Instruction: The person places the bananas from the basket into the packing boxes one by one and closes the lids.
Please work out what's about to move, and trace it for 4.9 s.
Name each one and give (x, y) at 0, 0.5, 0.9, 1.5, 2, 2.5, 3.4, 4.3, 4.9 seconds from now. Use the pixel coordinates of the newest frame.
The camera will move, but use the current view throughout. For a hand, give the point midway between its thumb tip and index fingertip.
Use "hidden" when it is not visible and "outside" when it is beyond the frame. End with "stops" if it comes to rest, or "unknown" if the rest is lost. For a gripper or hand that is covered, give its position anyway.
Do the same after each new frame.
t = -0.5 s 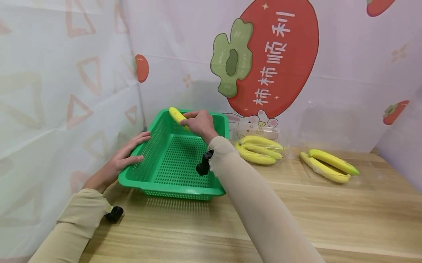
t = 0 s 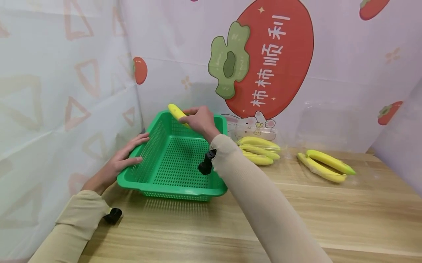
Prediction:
yellow banana: (179, 115) (187, 114) (194, 113) (209, 111) (225, 114) (243, 119) (277, 123) (317, 141) (323, 160)
right hand: (180, 117) (188, 115) (196, 113) (211, 112) (227, 114) (245, 119) (278, 124) (322, 141) (329, 163)

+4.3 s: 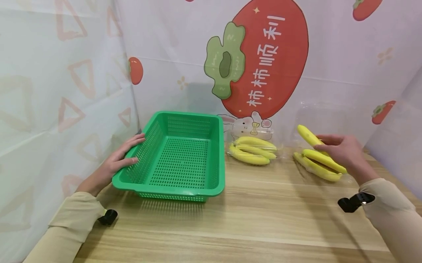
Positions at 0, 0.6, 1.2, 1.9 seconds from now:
yellow banana: (313, 140) (318, 159) (320, 160) (322, 161)
right hand: (318, 140) (325, 162) (327, 162) (333, 158)

